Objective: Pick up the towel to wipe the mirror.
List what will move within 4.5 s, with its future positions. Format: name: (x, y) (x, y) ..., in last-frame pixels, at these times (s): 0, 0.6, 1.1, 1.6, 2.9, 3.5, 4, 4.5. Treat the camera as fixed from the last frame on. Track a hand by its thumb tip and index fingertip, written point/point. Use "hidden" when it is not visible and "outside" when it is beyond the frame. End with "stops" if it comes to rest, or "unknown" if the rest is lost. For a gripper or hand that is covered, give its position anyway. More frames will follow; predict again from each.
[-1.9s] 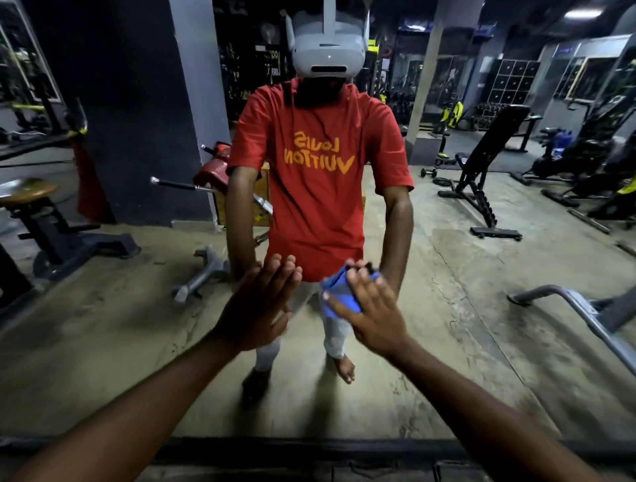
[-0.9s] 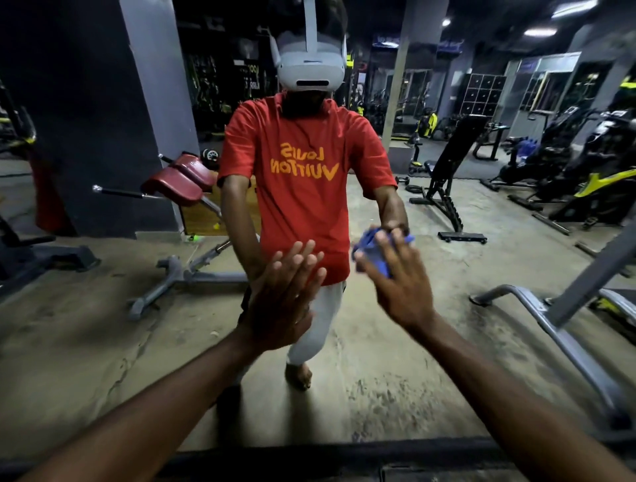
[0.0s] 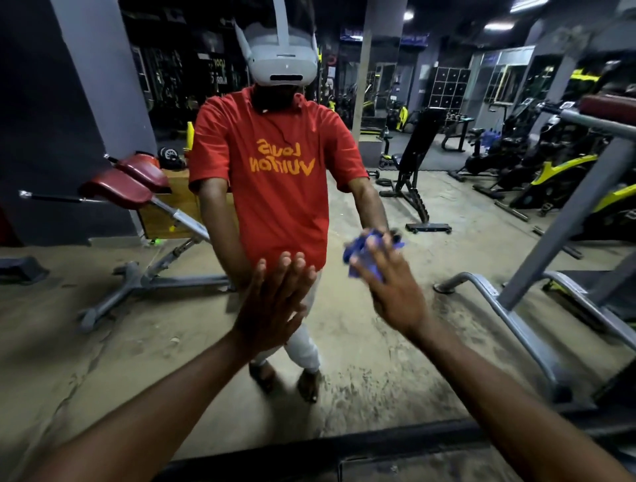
blue towel: (368, 256) (473, 226) (461, 274) (461, 273) (542, 270) (602, 266) outside (625, 257)
left hand: (302, 303)/(305, 267) (387, 292)/(396, 255) (418, 295)/(434, 261) (441, 276)/(462, 242) (477, 271)/(515, 243) (505, 270)/(536, 242) (553, 283)/(583, 252) (563, 283)/(587, 248)
right hand: (382, 273)/(359, 251) (483, 256)/(476, 217) (484, 292)/(458, 267) (485, 282)/(464, 263) (554, 274)/(563, 271) (612, 263)/(614, 258) outside (614, 270)/(631, 250)

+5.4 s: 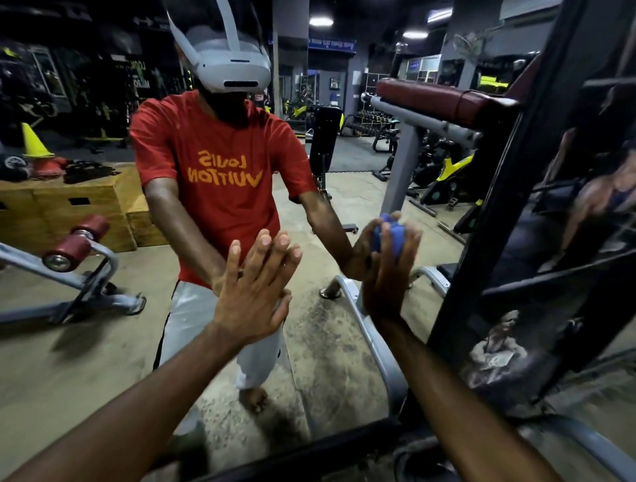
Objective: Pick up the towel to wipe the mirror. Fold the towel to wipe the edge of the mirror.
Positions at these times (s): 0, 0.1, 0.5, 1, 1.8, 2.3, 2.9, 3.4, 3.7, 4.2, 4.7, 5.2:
blue towel: (392, 238) (377, 241) (446, 232) (451, 232) (398, 478) outside hidden hidden hidden hidden hidden outside
left hand: (285, 290)/(291, 244) (285, 291)/(291, 244) (320, 288)/(328, 245) (346, 284)/(354, 242) outside outside unknown
right hand: (380, 247)/(390, 224) (364, 262)/(366, 237) (433, 232)/(451, 215) (454, 245)/(444, 228) outside/(389, 456) outside unknown

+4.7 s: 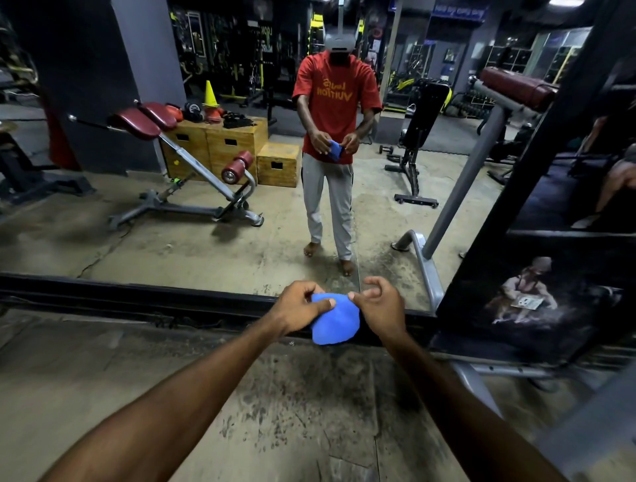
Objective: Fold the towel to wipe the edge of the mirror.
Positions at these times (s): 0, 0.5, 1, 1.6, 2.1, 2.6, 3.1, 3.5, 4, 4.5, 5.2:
blue towel: (335, 318) (341, 315) (381, 307) (374, 338) (406, 307) (479, 217) (469, 221) (485, 184) (483, 179) (469, 179) (423, 212)
left hand: (333, 307)/(321, 308) (322, 278)/(340, 308) (356, 310)/(350, 319) (360, 341)/(358, 344) (385, 311)/(384, 309) (448, 227)/(451, 215) (452, 209)/(461, 191) (452, 208)/(461, 191) (455, 199)/(463, 181) (448, 193)/(455, 173) (413, 198)/(415, 176)
right hand: (353, 293)/(363, 283) (338, 315)/(340, 301) (383, 312)/(382, 296) (374, 341)/(374, 330) (405, 312)/(408, 301) (479, 222)/(489, 211) (466, 227)/(475, 214) (485, 191)/(495, 177) (482, 185)/(494, 169) (471, 185)/(480, 171) (430, 214)/(424, 205)

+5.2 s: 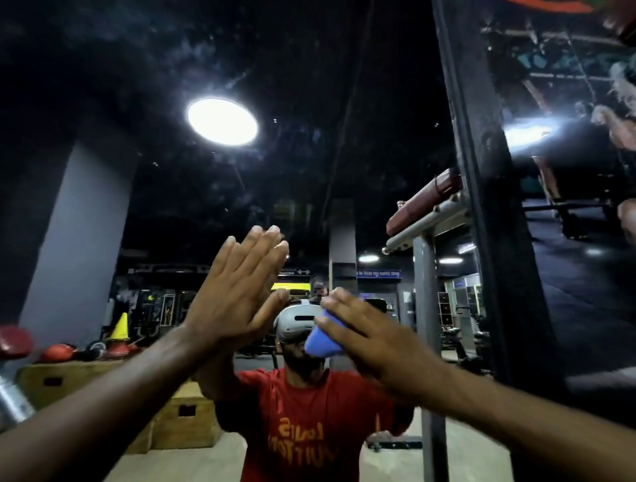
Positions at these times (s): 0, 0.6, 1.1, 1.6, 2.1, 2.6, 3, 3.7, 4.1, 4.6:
blue towel: (326, 336) (252, 293) (171, 298) (103, 298) (74, 263) (56, 204) (54, 179) outside outside outside
left hand: (284, 290)/(279, 242) (178, 289)/(186, 241) (113, 286)/(128, 239) (40, 272)/(57, 224) outside outside outside outside outside outside
right hand: (348, 342)/(320, 312) (271, 304)/(244, 278) (185, 315)/(170, 278) (122, 313)/(100, 275) (90, 274)/(79, 238) (61, 211)/(64, 183) (44, 182)/(67, 159) outside outside outside

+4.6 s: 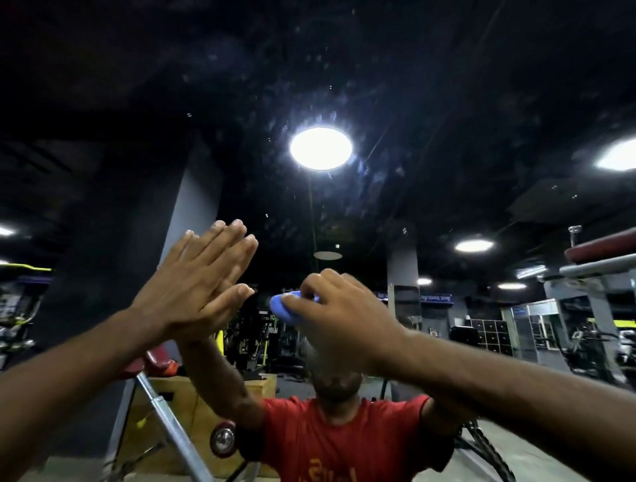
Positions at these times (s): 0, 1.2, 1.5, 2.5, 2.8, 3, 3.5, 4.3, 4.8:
blue towel: (289, 306) (127, 322) (219, 203) (16, 275) (55, 222) outside outside outside outside
left hand: (245, 285)/(245, 232) (74, 296)/(95, 246) (39, 284)/(55, 234) outside outside outside outside outside outside
right hand: (294, 319)/(291, 300) (124, 337)/(134, 317) (214, 203)/(229, 192) (0, 281)/(35, 271) (49, 225)/(63, 216) outside outside outside outside

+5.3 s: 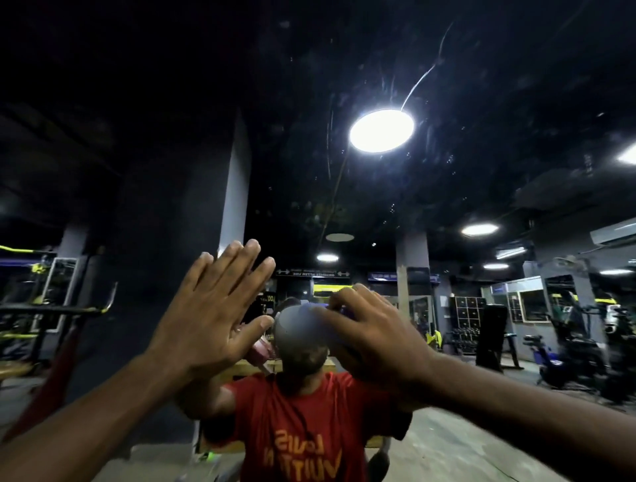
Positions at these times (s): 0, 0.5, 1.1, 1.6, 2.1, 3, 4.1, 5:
blue towel: (320, 320) (256, 277) (162, 317) (175, 227) (174, 201) outside outside outside
left hand: (268, 317)/(266, 258) (213, 281)/(213, 228) (121, 295)/(130, 238) (52, 293)/(65, 237) outside outside outside outside
right hand: (321, 333)/(315, 309) (258, 286)/(260, 272) (169, 331)/(169, 307) (167, 230)/(186, 215) (168, 200)/(184, 188) outside outside outside

